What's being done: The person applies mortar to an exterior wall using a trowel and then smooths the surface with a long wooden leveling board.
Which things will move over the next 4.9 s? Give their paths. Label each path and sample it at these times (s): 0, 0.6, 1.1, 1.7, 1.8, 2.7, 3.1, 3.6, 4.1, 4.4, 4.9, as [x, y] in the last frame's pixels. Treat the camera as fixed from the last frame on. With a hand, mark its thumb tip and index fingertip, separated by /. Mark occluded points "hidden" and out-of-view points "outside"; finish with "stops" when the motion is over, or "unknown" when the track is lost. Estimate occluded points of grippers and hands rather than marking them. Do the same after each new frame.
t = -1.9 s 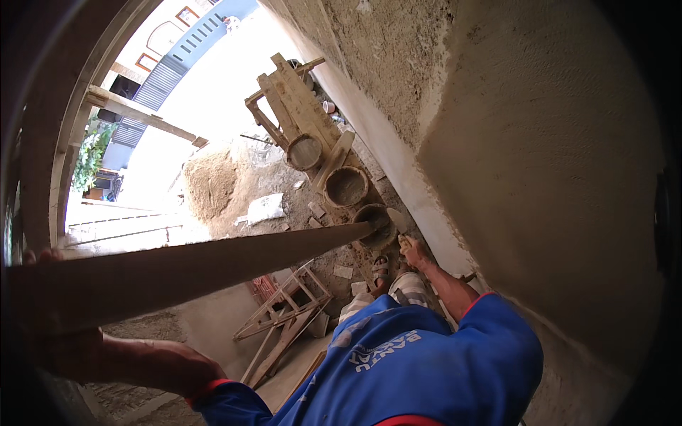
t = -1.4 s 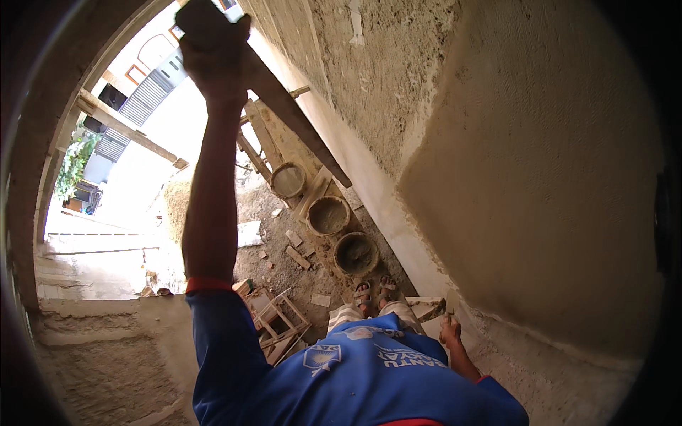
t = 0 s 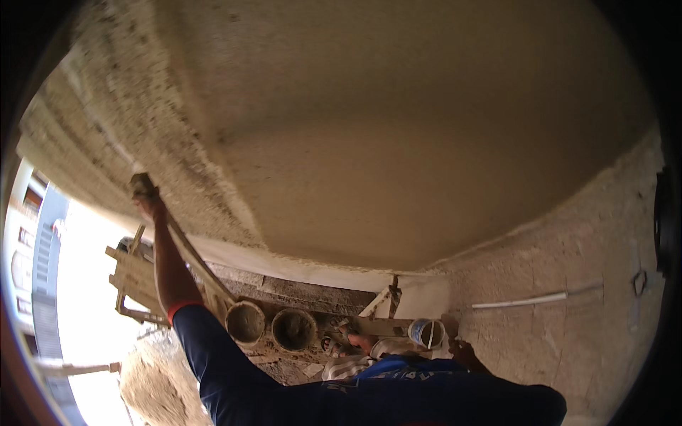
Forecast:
long wooden leveling board: [183, 244] [180, 236] [222, 245] [191, 239] stops
wooden-handled trowel: [451, 329] [457, 337] [450, 335] [443, 324] [443, 328] [456, 340] [457, 338] [460, 335] [462, 331] [443, 355] [429, 336]
left hand: [155, 185]/[133, 191] [158, 172]/[135, 173] [209, 213]/[201, 216] [302, 396]/[296, 395] [299, 393]/[290, 389] [321, 320]/[319, 316] [330, 319]/[326, 314] [323, 324]/[318, 325] [345, 321]/[340, 323] [335, 329]/[334, 324] [292, 389]/[283, 385]
right hand: [452, 342]/[452, 346] [457, 350]/[457, 354] [452, 346]/[453, 354] [450, 337]/[455, 343] [447, 338]/[450, 344] [454, 352]/[456, 358] [456, 340]/[457, 345] [463, 318]/[463, 322] [455, 336]/[455, 339] [438, 372]/[439, 375] [418, 353]/[421, 356]

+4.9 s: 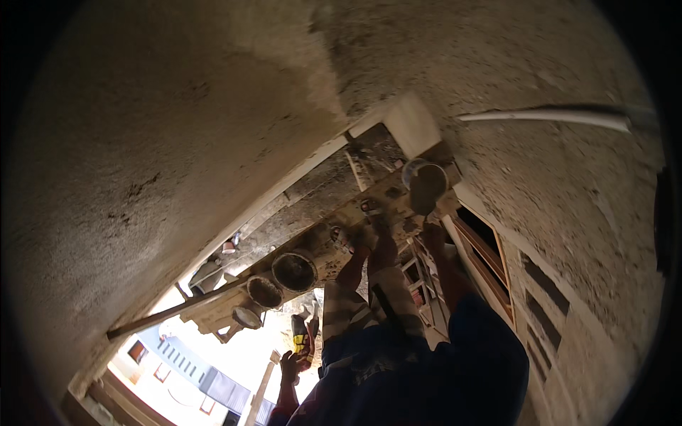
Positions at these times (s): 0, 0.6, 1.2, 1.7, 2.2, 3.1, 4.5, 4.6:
wooden-handled trowel: [424, 199] [422, 158] [332, 250] [303, 313] [303, 329] [294, 326] [416, 170] [420, 168]
white and blue pail: [423, 177] [423, 177] [338, 240] [306, 278] [302, 292] [290, 296] [414, 191] [416, 190]
left hand: [297, 355]/[294, 350] [298, 320]/[294, 316] [356, 270]/[347, 263] [337, 281]/[336, 282] [333, 295]/[330, 293] [306, 311]/[304, 304] [342, 302]/[335, 298] [341, 302]/[336, 298]
right hand: [419, 230]/[426, 230] [429, 190]/[433, 177] [363, 255]/[362, 246] [316, 307]/[311, 300] [306, 317]/[301, 313] [295, 316]/[291, 311] [428, 195]/[429, 191] [431, 193]/[432, 189]

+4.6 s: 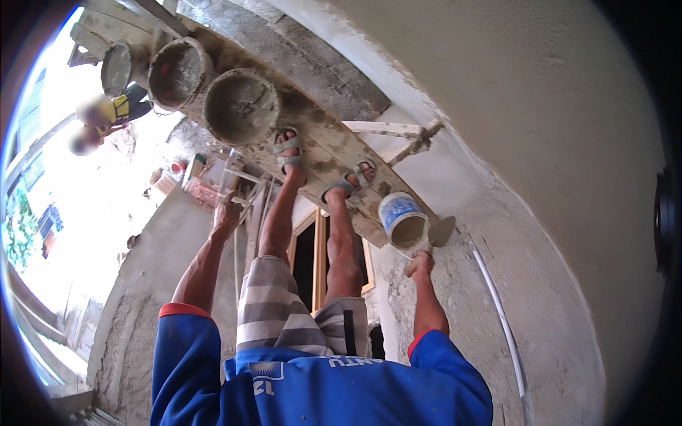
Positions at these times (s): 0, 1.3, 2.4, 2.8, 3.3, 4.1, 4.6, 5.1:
wooden-handled trowel: [439, 234] [258, 84] [254, 83] [277, 110] [263, 135] [259, 97] [249, 83] [270, 121]
white and blue pail: [403, 220] [378, 211] stops
left hand: [243, 207]/[237, 190] [255, 132]/[252, 128] [265, 139]/[256, 130] [267, 140]/[255, 131] [259, 143]/[251, 135] [251, 133]/[242, 122] [257, 134]/[248, 125] [259, 137]/[252, 129]
right hand: [419, 252]/[421, 251] [275, 98]/[278, 94] [269, 89]/[270, 84] [293, 108]/[297, 106] [267, 140]/[269, 139] [277, 109]/[277, 108] [265, 86]/[269, 86] [288, 122]/[289, 120]

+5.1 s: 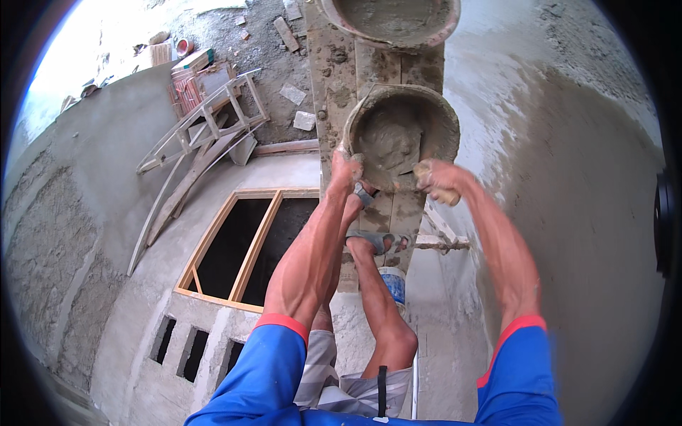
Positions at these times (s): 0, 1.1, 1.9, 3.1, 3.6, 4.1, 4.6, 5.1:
wooden-handled trowel: [408, 160] [405, 151] [433, 153] [392, 154] [437, 136] [467, 134] [421, 164] [445, 144]
dark mortar bucket: [402, 136] [416, 133] [423, 135] [410, 139] [420, 135] [428, 140] [415, 141] [417, 141]
left hand: [371, 154]/[369, 134] [377, 142]/[380, 122] [380, 149]/[383, 136] [369, 164]/[373, 156] [372, 167]/[376, 154] [384, 157]/[383, 143] [379, 162]/[376, 148] [367, 174]/[370, 166]
right hand: [430, 188]/[429, 184] [418, 175]/[411, 175] [459, 180]/[458, 178] [403, 177]/[395, 167] [431, 178]/[434, 166] [464, 172]/[463, 169] [427, 191]/[426, 189] [442, 195]/[444, 183]

